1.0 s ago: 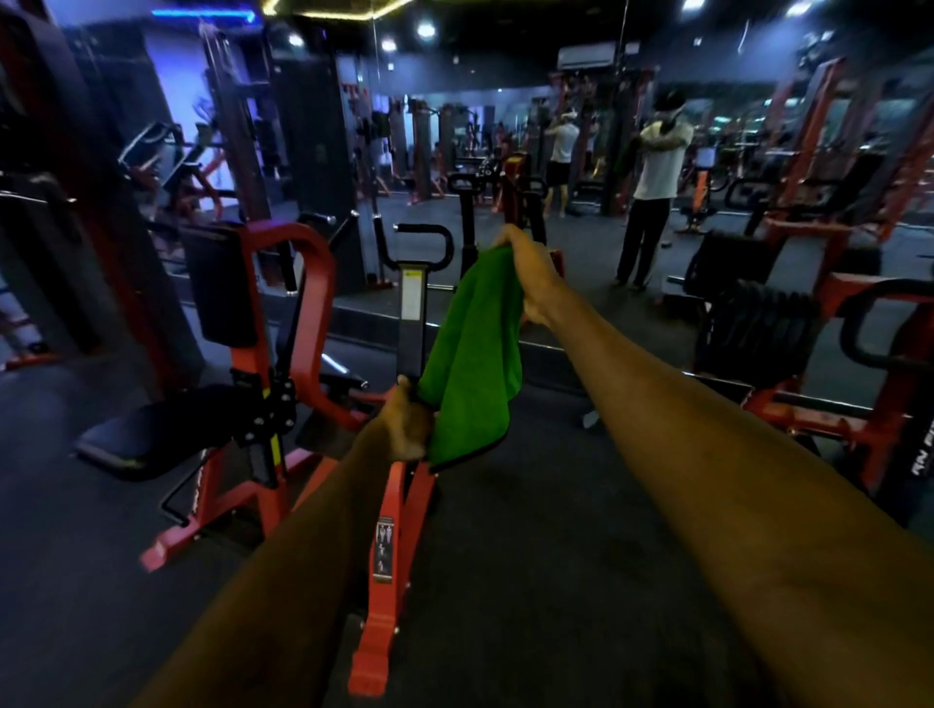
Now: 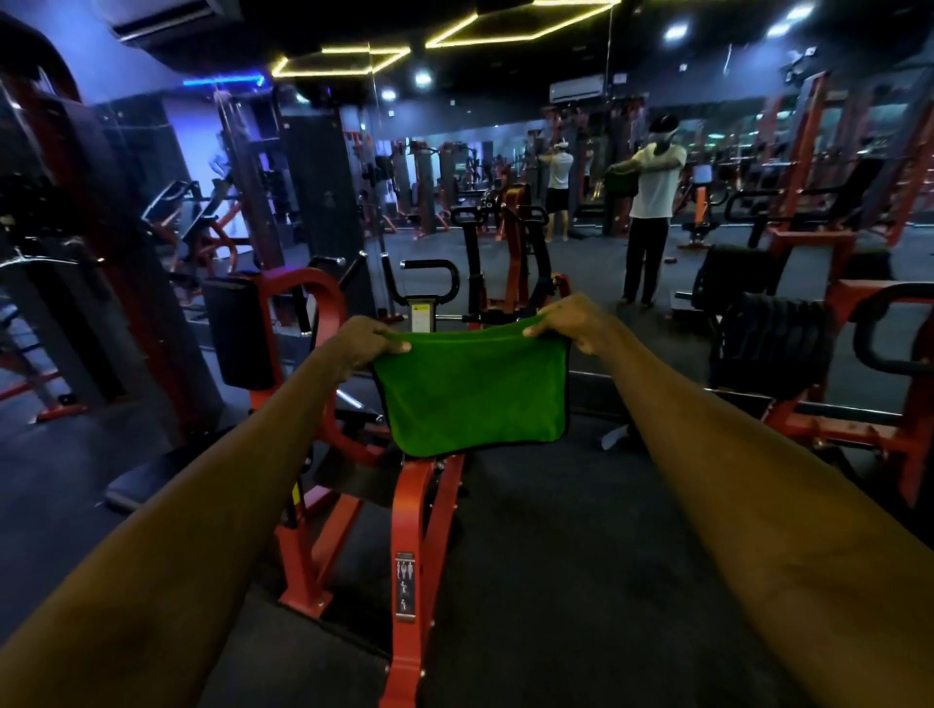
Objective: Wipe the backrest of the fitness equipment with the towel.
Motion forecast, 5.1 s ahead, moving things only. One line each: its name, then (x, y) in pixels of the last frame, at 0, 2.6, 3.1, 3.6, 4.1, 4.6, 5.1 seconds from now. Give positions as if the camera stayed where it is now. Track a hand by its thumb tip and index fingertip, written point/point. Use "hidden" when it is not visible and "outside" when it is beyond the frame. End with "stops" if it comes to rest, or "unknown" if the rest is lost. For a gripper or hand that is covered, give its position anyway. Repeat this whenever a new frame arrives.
green towel: (473, 388) (447, 356) (442, 364) (344, 376) (252, 361) (237, 331) (222, 311)
left hand: (405, 350)/(401, 349) (375, 308)/(388, 295) (308, 363)/(300, 326) (204, 403)/(195, 387) (110, 398)/(125, 375) (145, 360)/(151, 337) (155, 329)/(163, 312)
right hand: (520, 333)/(533, 328) (431, 351)/(448, 321) (448, 359)/(434, 313) (345, 367)/(346, 332) (252, 356)/(249, 322) (236, 326)/(235, 292) (223, 306)/(218, 282)

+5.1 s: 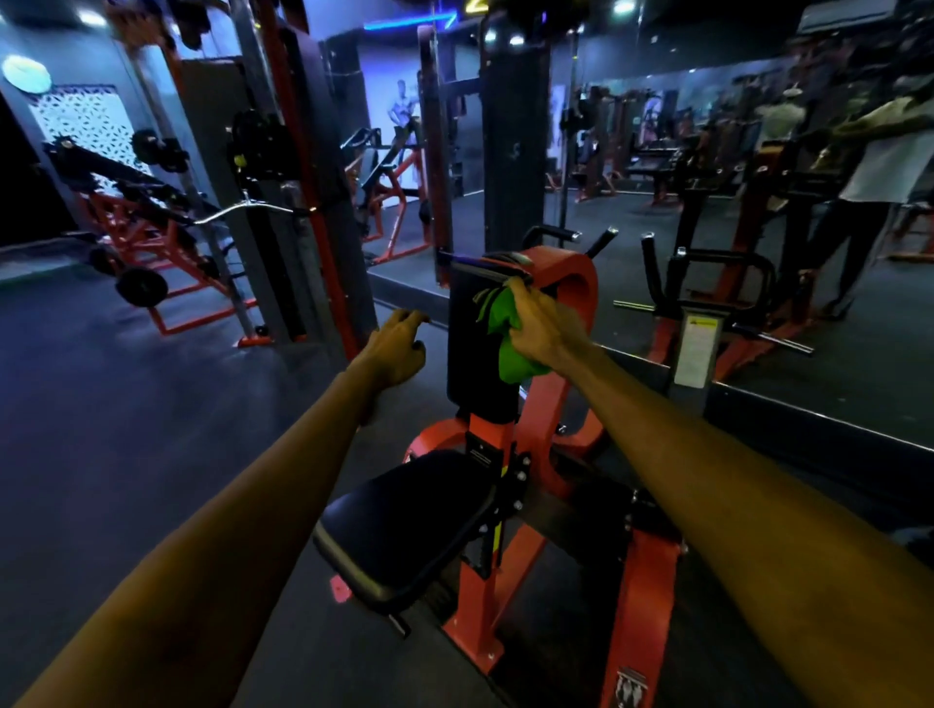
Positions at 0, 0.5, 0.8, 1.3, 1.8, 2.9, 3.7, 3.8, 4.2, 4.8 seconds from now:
green towel: (511, 330) (526, 248) (509, 280) (489, 287) (475, 312) (480, 332) (491, 312) (496, 306) (488, 350) (490, 359)
left hand: (414, 344)/(422, 316) (444, 278)/(451, 252) (453, 278)/(465, 258) (465, 278)/(481, 260) (464, 272)/(483, 256) (474, 276)/(491, 256) (478, 288)/(499, 264) (479, 287)/(499, 263) (488, 290)/(500, 263) (489, 292)/(500, 263)
right hand: (517, 324)/(512, 282) (529, 260)/(533, 216) (482, 295)/(487, 254) (472, 290)/(495, 255) (476, 305)/(501, 281) (481, 323)/(514, 313) (493, 306)/(522, 295) (495, 304)/(525, 292) (495, 339)/(522, 327) (496, 351)/(522, 341)

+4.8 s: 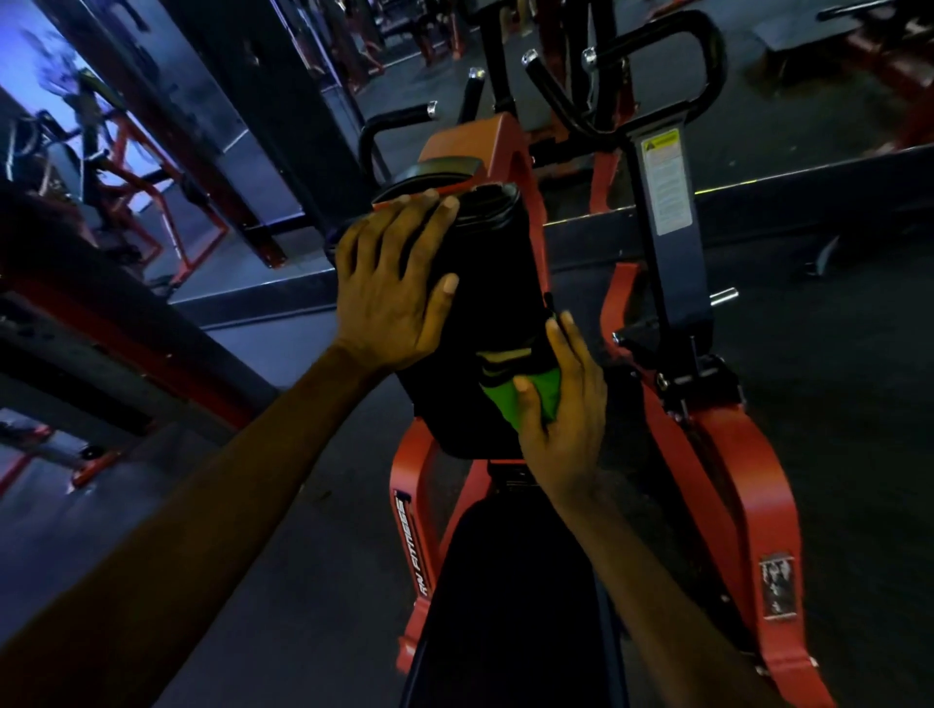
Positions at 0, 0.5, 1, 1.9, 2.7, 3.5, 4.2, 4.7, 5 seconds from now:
green towel: (521, 385) (528, 418) (516, 364) (513, 426) (427, 332) (398, 259) (341, 242) (338, 281) (385, 319)
left hand: (448, 266)/(436, 195) (448, 266)/(434, 199) (449, 265)/(434, 197) (364, 264)/(358, 208) (356, 263)/(351, 203) (375, 330)/(334, 278) (386, 334)/(338, 286) (432, 407)/(396, 358) (446, 416)/(398, 366)
right hand: (525, 366)/(553, 318) (528, 407)/(557, 359) (523, 359)/(556, 308) (510, 417)/(538, 373) (426, 315)/(449, 256) (381, 241)/(405, 193) (314, 232)/(346, 182) (319, 297)/(312, 225) (371, 331)/(340, 277)

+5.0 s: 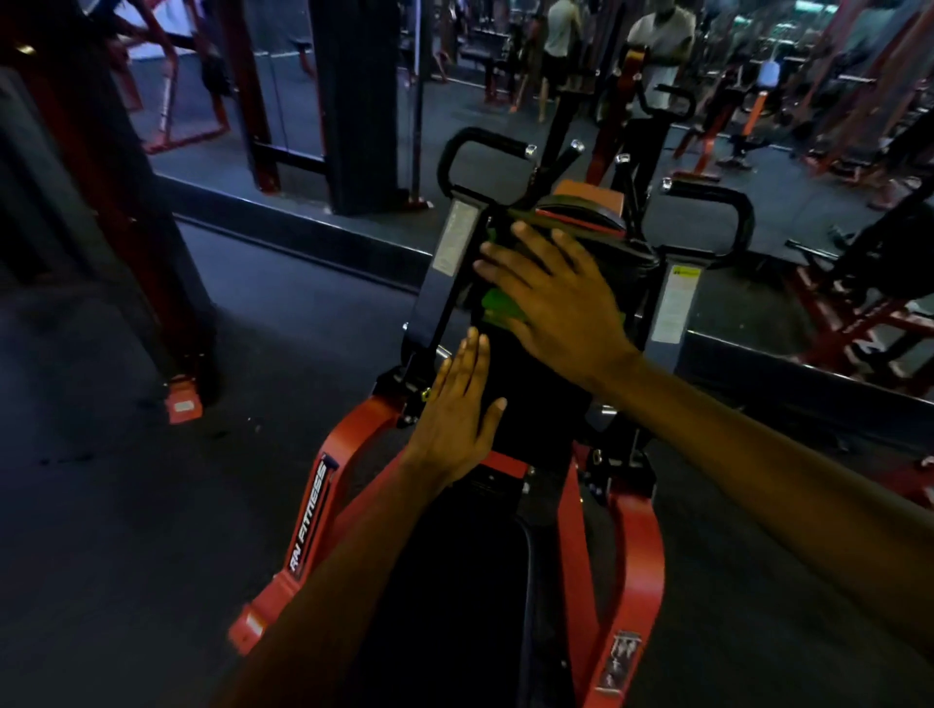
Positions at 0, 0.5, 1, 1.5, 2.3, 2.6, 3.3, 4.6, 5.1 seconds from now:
green towel: (514, 299) (499, 273) (488, 324) (486, 328) (521, 325) (488, 322) (503, 275) (592, 301) (607, 317)
left hand: (501, 397)/(479, 340) (496, 403)/(481, 348) (498, 437)/(484, 385) (493, 442)/(483, 386) (477, 439)/(478, 386) (474, 450)/(475, 391) (468, 468)/(465, 406) (498, 319)/(511, 265) (545, 288)/(568, 237)
right hand: (499, 303)/(496, 250) (486, 280)/(485, 230) (448, 351)/(454, 307) (437, 355)/(446, 306) (518, 343)/(503, 297) (461, 333)/(463, 289) (476, 277)/(489, 228) (580, 286)/(609, 249) (599, 298)/(636, 268)

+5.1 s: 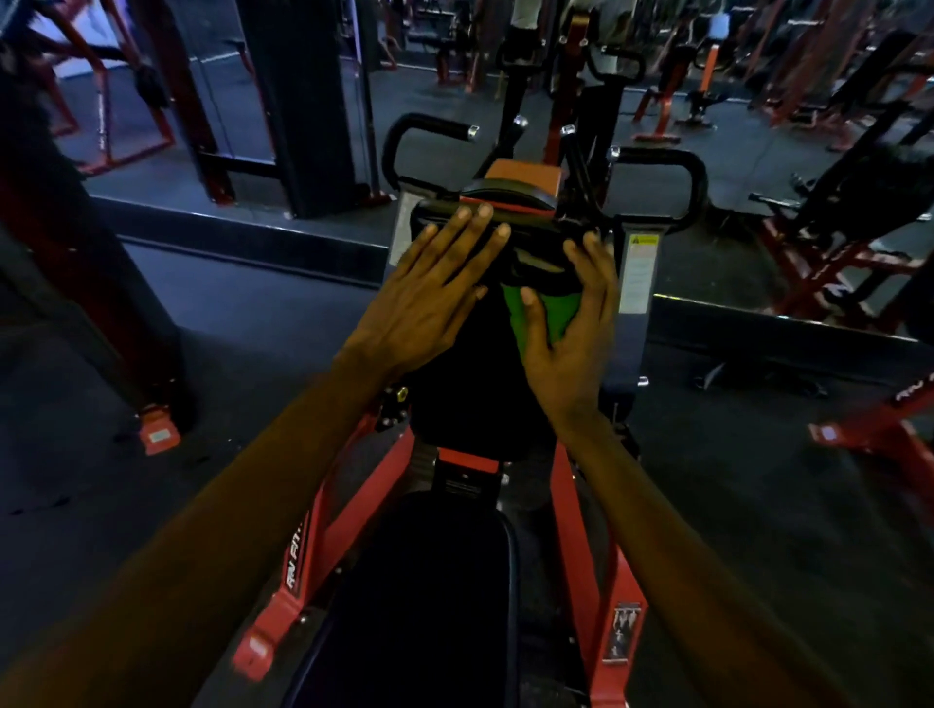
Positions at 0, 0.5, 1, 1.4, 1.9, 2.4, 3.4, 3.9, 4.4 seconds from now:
green towel: (543, 304) (536, 362) (528, 407) (515, 419) (512, 414) (500, 401) (476, 423) (440, 437) (407, 451)
left hand: (476, 281)/(491, 223) (491, 295)/(513, 240) (487, 294)/(518, 244) (486, 294)/(519, 252) (476, 293)/(515, 256) (472, 293)/(513, 256) (454, 279)/(500, 245) (456, 286)/(489, 242) (462, 296)/(489, 245)
right hand: (531, 285)/(568, 248) (532, 339)/(566, 306) (524, 391)/(557, 365) (515, 403)/(555, 384) (514, 398)/(556, 390) (511, 378)/(556, 372) (486, 409)/(522, 398) unknown

